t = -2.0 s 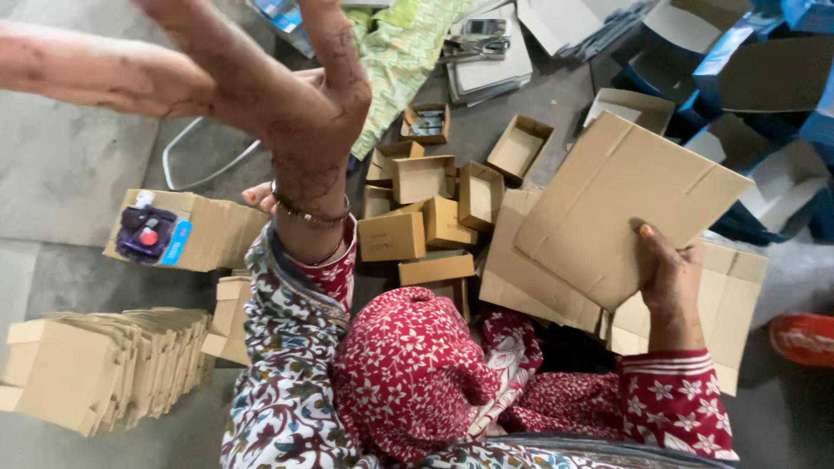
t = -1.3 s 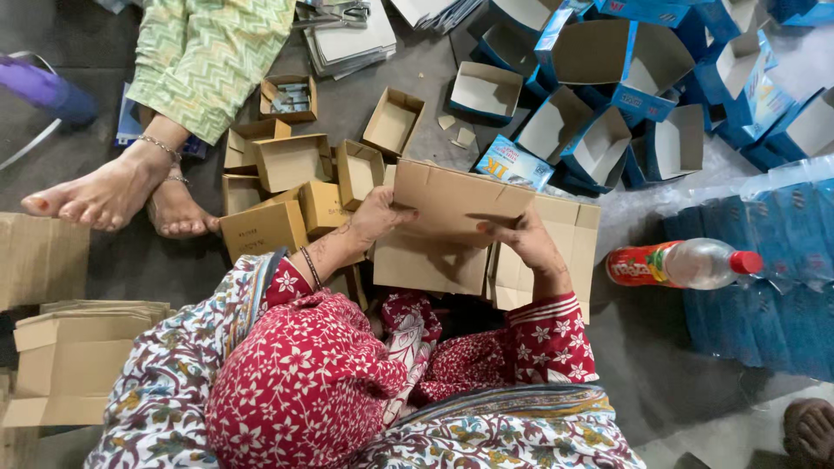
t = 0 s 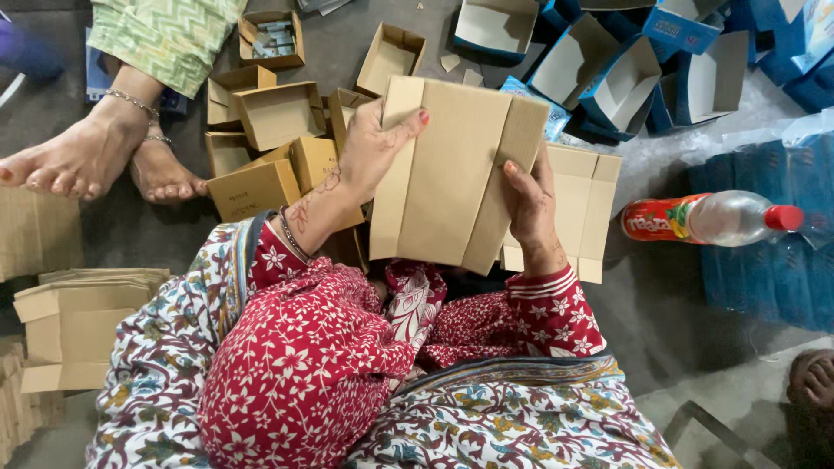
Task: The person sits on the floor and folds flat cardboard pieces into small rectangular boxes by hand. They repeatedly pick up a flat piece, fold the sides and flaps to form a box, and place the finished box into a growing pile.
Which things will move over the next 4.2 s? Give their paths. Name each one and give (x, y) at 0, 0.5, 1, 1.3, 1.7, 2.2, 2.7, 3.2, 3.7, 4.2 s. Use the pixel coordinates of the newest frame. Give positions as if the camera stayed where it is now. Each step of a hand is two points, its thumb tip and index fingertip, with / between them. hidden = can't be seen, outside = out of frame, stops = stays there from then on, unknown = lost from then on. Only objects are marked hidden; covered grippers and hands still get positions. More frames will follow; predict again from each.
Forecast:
flat brown cardboard box blank: (453, 176) (445, 194) (446, 200) (447, 219) (449, 192) (453, 74) (443, 184) (440, 186) (433, 215) (455, 193)
left hand: (427, 117)/(427, 120) (424, 130)/(428, 129) (427, 140)/(424, 113) (421, 158)/(422, 154) (407, 139)/(412, 90) (394, 113)/(402, 101) (397, 142)/(400, 135) (406, 141)/(398, 100) (406, 148)/(391, 149) (448, 137)/(469, 115)
right hand: (510, 171)/(517, 129) (508, 173)/(512, 143) (511, 167)/(516, 156) (504, 171)/(512, 157) (521, 158)/(518, 142) (465, 178)/(461, 158) (522, 166)/(516, 118) (508, 167)/(513, 155) (498, 170)/(494, 163) (477, 153)/(465, 135)

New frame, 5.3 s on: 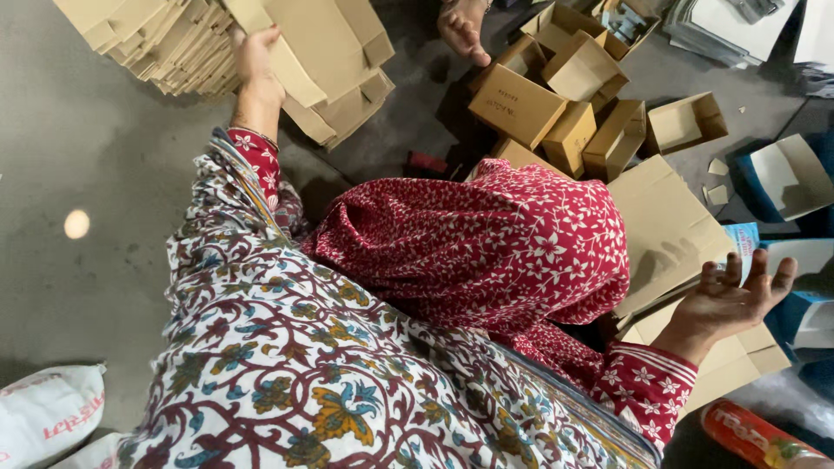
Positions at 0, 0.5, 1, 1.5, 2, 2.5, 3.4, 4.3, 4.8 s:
flat brown cardboard box blank: (310, 39) (353, 61) stops
flat brown cardboard box blank: (665, 228) (665, 228) (655, 234) (660, 228) (653, 231) (661, 228) (812, 241) outside (807, 263)
left hand: (278, 21)/outside (297, 33)/outside (566, 186)/(590, 170) (568, 194)/(591, 173) (564, 199)/(586, 178) (571, 192)/(590, 174) (663, 190)/(712, 162) (668, 241)/(756, 231) (707, 191)/(702, 182)
right hand: (771, 277)/(794, 264) (731, 278)/(765, 268) (655, 269)/(676, 256) (636, 260)/(668, 247) (646, 259)/(676, 249) (642, 258)/(671, 248) (703, 268)/(722, 259) (730, 284)/(750, 276) (709, 286)/(755, 265)

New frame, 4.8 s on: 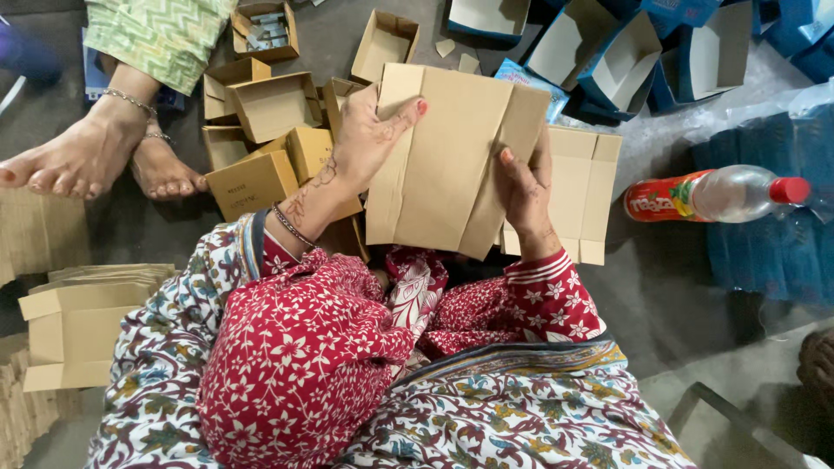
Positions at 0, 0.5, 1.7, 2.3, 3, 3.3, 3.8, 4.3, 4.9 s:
flat brown cardboard box blank: (452, 162) (441, 188) (501, 56) (445, 143) (438, 184) (448, 185) (441, 201) (459, 168) (404, 106)
left hand: (424, 106)/(421, 98) (418, 124)/(412, 98) (433, 159)/(413, 88) (378, 97)/(384, 89) (406, 121)/(404, 103) (411, 132)/(407, 123) (406, 133)/(395, 136) (422, 153)/(414, 101) (367, 107)/(341, 46)
right hand: (506, 157)/(516, 108) (511, 164)/(510, 155) (533, 122)/(526, 119) (522, 129)/(509, 106) (500, 150)/(499, 145) (503, 138)/(508, 133) (493, 149)/(497, 138) (512, 140)/(516, 131) (560, 107)/(571, 72)

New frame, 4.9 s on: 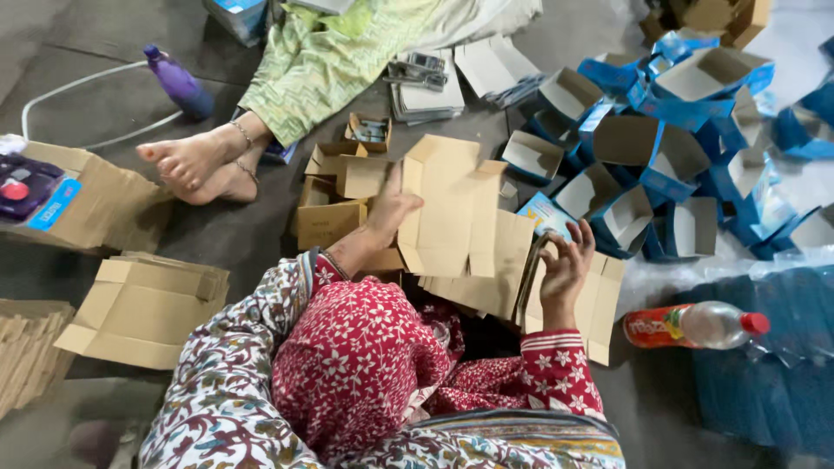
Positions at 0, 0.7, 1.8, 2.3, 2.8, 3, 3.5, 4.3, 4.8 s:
flat brown cardboard box blank: (450, 208) (217, 251) (119, 298) stops
left hand: (419, 202)/(412, 156) (189, 273)/(152, 253) (124, 169)/(45, 120) unknown
right hand: (575, 240)/(584, 218) (622, 262)/(614, 248) (610, 269)/(601, 253) (598, 288)/(592, 269) (566, 275)/(558, 257) (546, 271)/(540, 255) (537, 263)/(535, 253) (495, 278)/(516, 250) (518, 268)/(544, 256)

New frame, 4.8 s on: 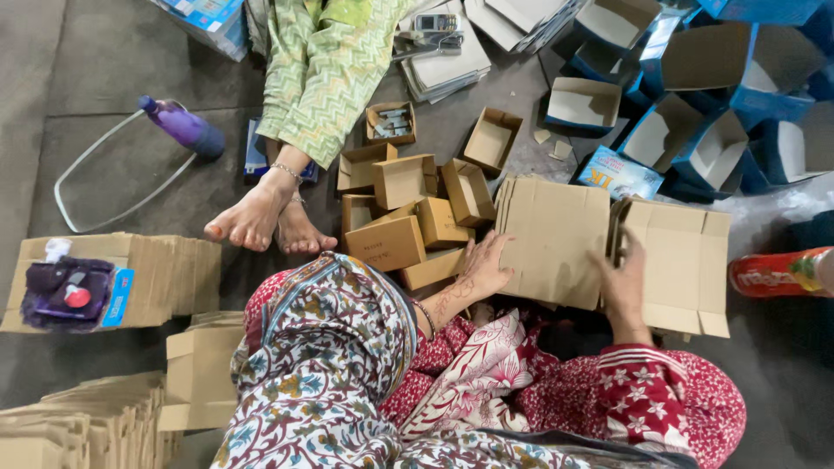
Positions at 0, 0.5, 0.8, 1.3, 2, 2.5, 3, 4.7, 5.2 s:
clear plastic bottle with red label and cap: (788, 274) (788, 274) (788, 274) (788, 274) (788, 274) (788, 274) (811, 270) hidden hidden
left hand: (510, 271)/(511, 235) (515, 267)/(515, 229) (516, 268)/(518, 232) (521, 268)/(523, 232) (513, 271)/(521, 247) (487, 268)/(495, 238) (490, 283)/(504, 257) (539, 298)/(567, 268) (548, 315)/(568, 270)
right hand: (601, 248)/(627, 225) (582, 258)/(601, 224) (577, 255)/(599, 220) (585, 246)/(603, 214) (599, 249)/(606, 226) (657, 248)/(675, 224) outside unknown

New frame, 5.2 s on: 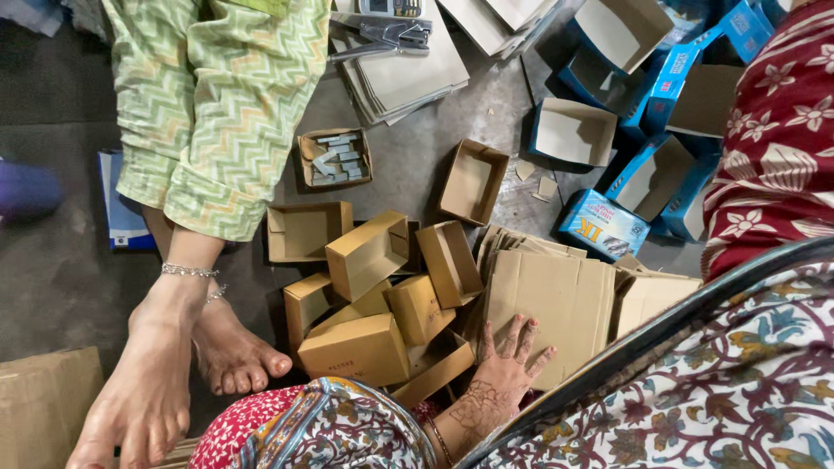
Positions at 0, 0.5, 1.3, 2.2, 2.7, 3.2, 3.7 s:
flat brown cardboard box blank: (547, 313) (547, 313) (547, 313) (545, 333) (573, 370) (616, 428) (541, 442)
left hand: (535, 400)/(554, 348) (533, 348)/(557, 331) (507, 332)/(509, 297) (489, 310)/(483, 279) (508, 394)/(516, 367) outside outside/(495, 438)

